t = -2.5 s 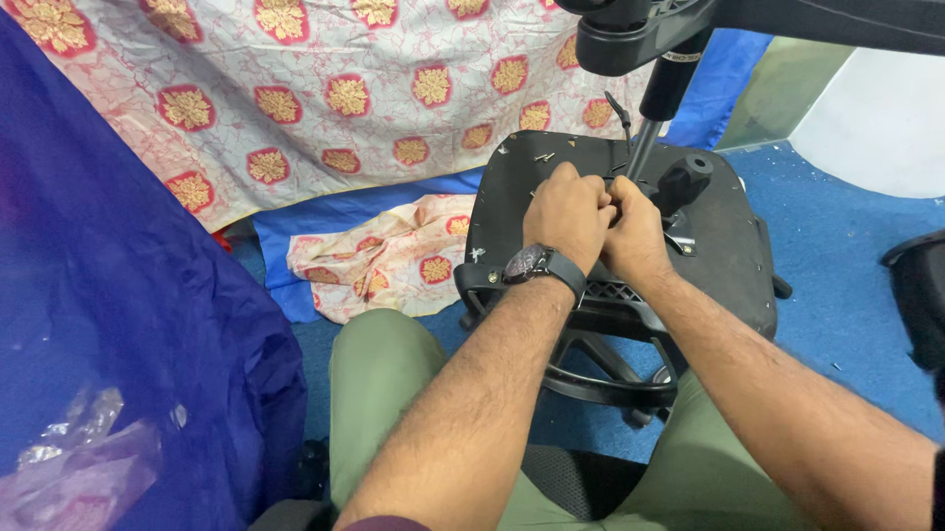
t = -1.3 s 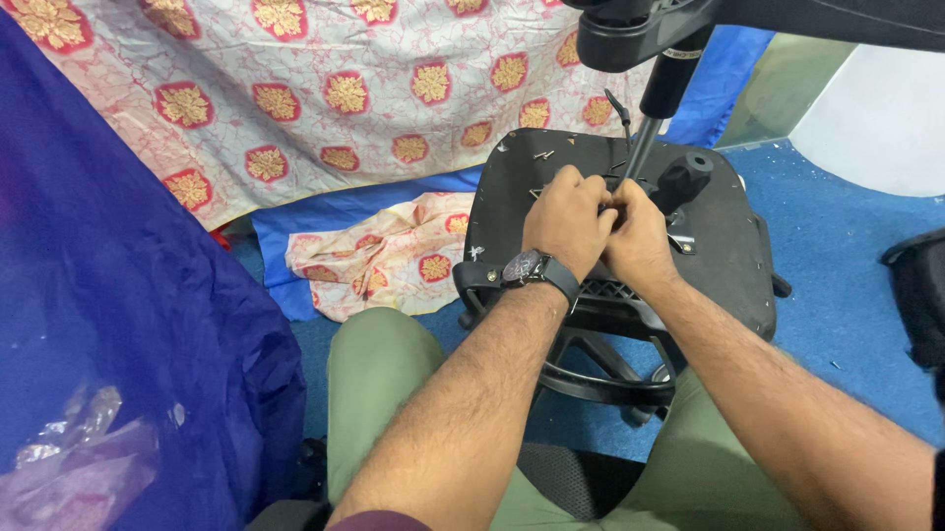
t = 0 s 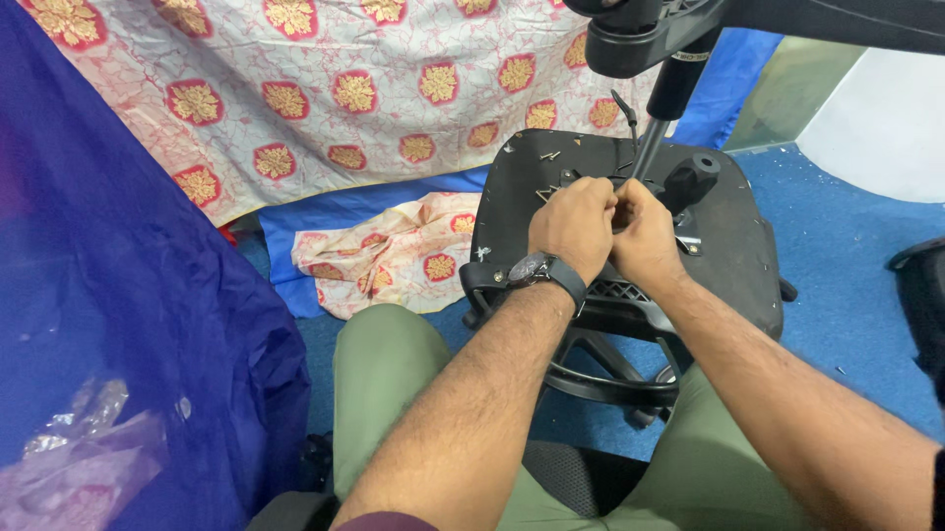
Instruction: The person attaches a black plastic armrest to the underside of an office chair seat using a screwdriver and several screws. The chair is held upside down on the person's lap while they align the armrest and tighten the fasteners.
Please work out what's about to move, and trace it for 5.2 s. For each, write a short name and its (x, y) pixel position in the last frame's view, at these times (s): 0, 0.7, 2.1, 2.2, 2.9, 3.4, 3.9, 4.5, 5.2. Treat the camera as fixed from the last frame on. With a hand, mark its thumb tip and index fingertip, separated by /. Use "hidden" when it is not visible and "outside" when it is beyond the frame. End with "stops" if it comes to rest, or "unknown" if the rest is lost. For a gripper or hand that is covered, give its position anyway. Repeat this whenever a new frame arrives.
black-handled screwdriver: (617, 215) hidden hidden hidden hidden (615, 216) (609, 212) (603, 214) (594, 216)
left hand: (612, 205)/(611, 201) (612, 203)/(609, 195) (625, 215)/(609, 209) (625, 213)/(608, 208) (618, 219)/(619, 204) (608, 216)/(605, 204) (613, 219)/(604, 202) (616, 226)/(613, 200) (609, 222)/(580, 186)
right hand: (593, 213)/(606, 210) (593, 220)/(589, 190) (596, 215)/(611, 211) (593, 217)/(607, 210) (602, 217)/(613, 215) (593, 224)/(593, 205) (602, 219)/(616, 210) (593, 223)/(604, 197) (597, 231)/(587, 191)

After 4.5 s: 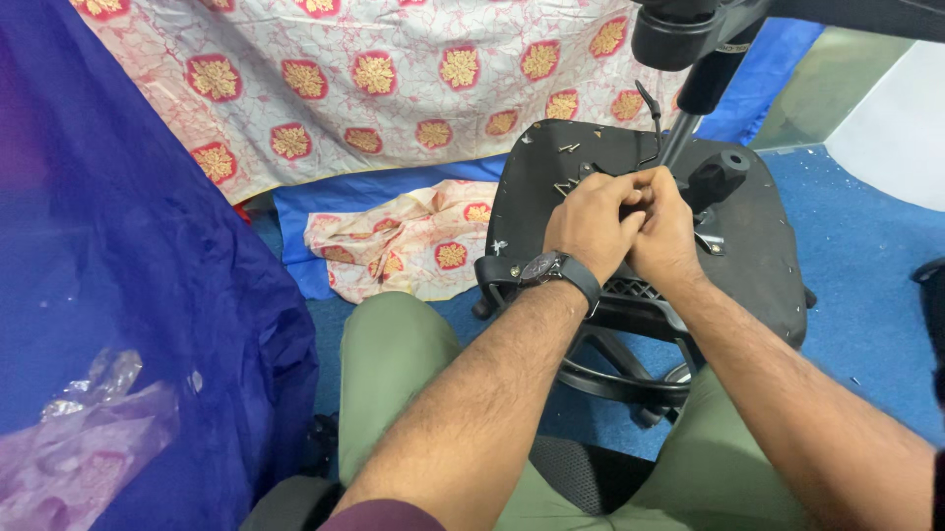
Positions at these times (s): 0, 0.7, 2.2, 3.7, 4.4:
black-handled screwdriver: (624, 203) (616, 204) (724, 262) (774, 280) (773, 367)
black office chair seat: (644, 220) (644, 220) (644, 220) (644, 220) (609, 224)
black plastic armrest: (607, 317) (607, 317) (607, 317) (607, 317) (552, 288)
left hand: (638, 215)/(637, 188) (631, 211)/(604, 172) (548, 221)/(546, 208) (640, 311)/(656, 290) (619, 324)/(626, 315)
right hand: (613, 212)/(627, 185) (617, 219)/(611, 177) (711, 266)/(745, 229) (765, 277)/(826, 245) (724, 331)/(749, 350)

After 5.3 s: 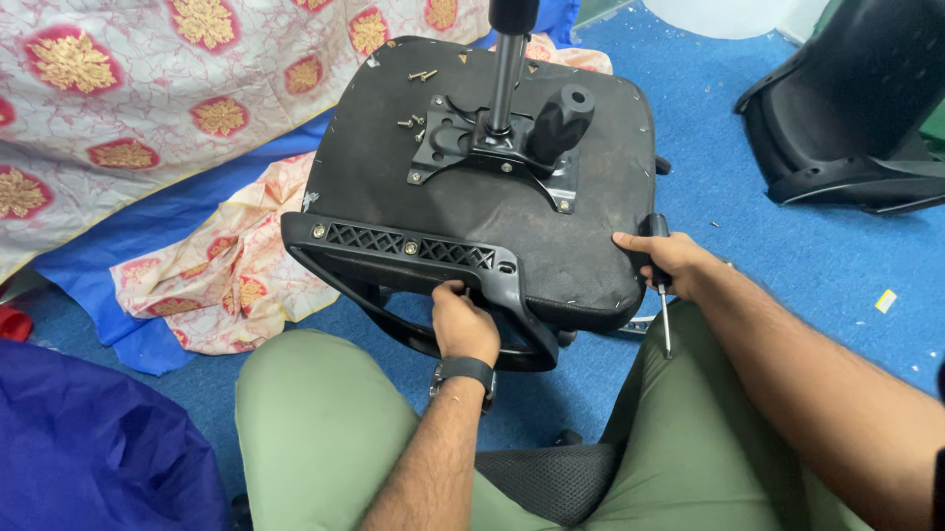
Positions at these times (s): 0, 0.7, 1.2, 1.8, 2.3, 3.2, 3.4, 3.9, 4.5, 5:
black-handled screwdriver: (659, 268) (656, 271) (647, 272) (644, 274) (644, 275) (614, 280) (614, 281) (611, 283) stops
black office chair seat: (484, 174) (479, 178) (465, 180) (471, 175) (476, 175) (507, 189) stops
black plastic armrest: (413, 274) (410, 274) (387, 265) (388, 260) (393, 259) (402, 278) stops
small metal screw: (467, 292) hidden hidden hidden hidden (483, 254) (488, 258) (502, 266) stops
left hand: (467, 298)/(457, 283) (425, 273)/(463, 282) (417, 258)/(461, 269) (410, 268)/(452, 270) (421, 274)/(453, 283) (478, 257)/(481, 254) (493, 251)/(488, 247) (507, 253)/(499, 259) (504, 257)/(503, 264) (496, 266)/(496, 265)
right hand: (616, 238)/(633, 258) (613, 233)/(627, 255) (602, 244)/(624, 265) (599, 247)/(620, 267) (601, 245)/(618, 265) (572, 248)/(581, 243) (570, 251)/(580, 246) (567, 254)/(581, 254) stops

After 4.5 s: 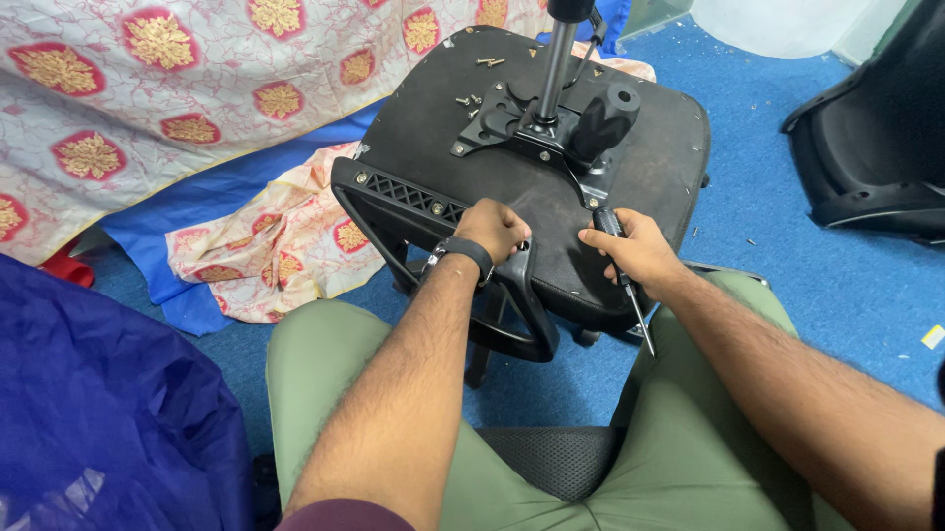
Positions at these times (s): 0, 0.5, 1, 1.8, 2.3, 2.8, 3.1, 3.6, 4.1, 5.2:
black-handled screwdriver: (619, 263) (617, 263) (604, 257) (583, 151) (572, 149) (570, 152) (552, 159) (562, 159) (566, 152) (557, 158)
black office chair seat: (532, 165) (531, 165) (516, 147) stops
black plastic armrest: (428, 243) (428, 243) (428, 243) (431, 221) stops
left hand: (524, 230)/(523, 237) (516, 237)/(516, 236) (521, 241)/(526, 231) (529, 229)/(524, 219) stops
right hand: (580, 235)/(596, 237) (581, 236)/(596, 238) (589, 227)/(586, 201) (579, 155)/(624, 110) (564, 156)/(603, 116) (561, 163)/(595, 120) (566, 156)/(577, 126) (558, 165)/(587, 137) (570, 159)/(596, 125) (552, 163)/(578, 136)

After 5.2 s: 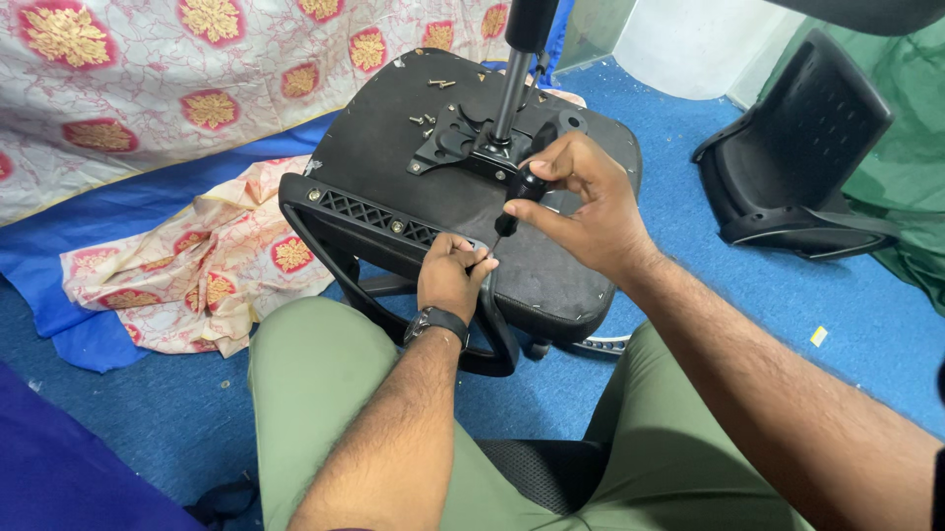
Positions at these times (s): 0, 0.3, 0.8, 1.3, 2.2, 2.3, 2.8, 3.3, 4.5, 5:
right hand: (515, 204)/(540, 179) (507, 209)/(533, 185) (512, 217)/(529, 189) (519, 205)/(543, 175) (523, 201)/(544, 168) (530, 210)/(540, 173) (526, 215)/(532, 176) (513, 217)/(532, 192) (516, 223)/(533, 200) (514, 217)/(544, 194)

